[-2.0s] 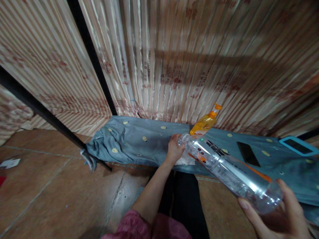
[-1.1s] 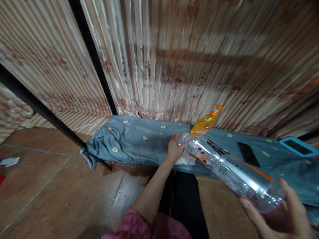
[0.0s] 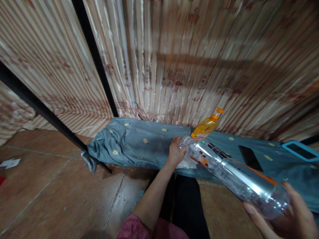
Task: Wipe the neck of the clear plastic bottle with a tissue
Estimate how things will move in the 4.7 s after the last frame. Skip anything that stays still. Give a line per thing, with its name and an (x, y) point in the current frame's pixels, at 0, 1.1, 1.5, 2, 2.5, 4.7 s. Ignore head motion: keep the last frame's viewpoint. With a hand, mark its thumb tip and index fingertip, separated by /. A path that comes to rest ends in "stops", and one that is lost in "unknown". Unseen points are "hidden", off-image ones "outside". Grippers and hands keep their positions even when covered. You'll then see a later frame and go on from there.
right hand: (241, 201)/(285, 185) (242, 200)/(283, 180) (242, 201)/(284, 179) (245, 201)/(286, 179) (244, 200)/(284, 177) (244, 202)/(283, 177)

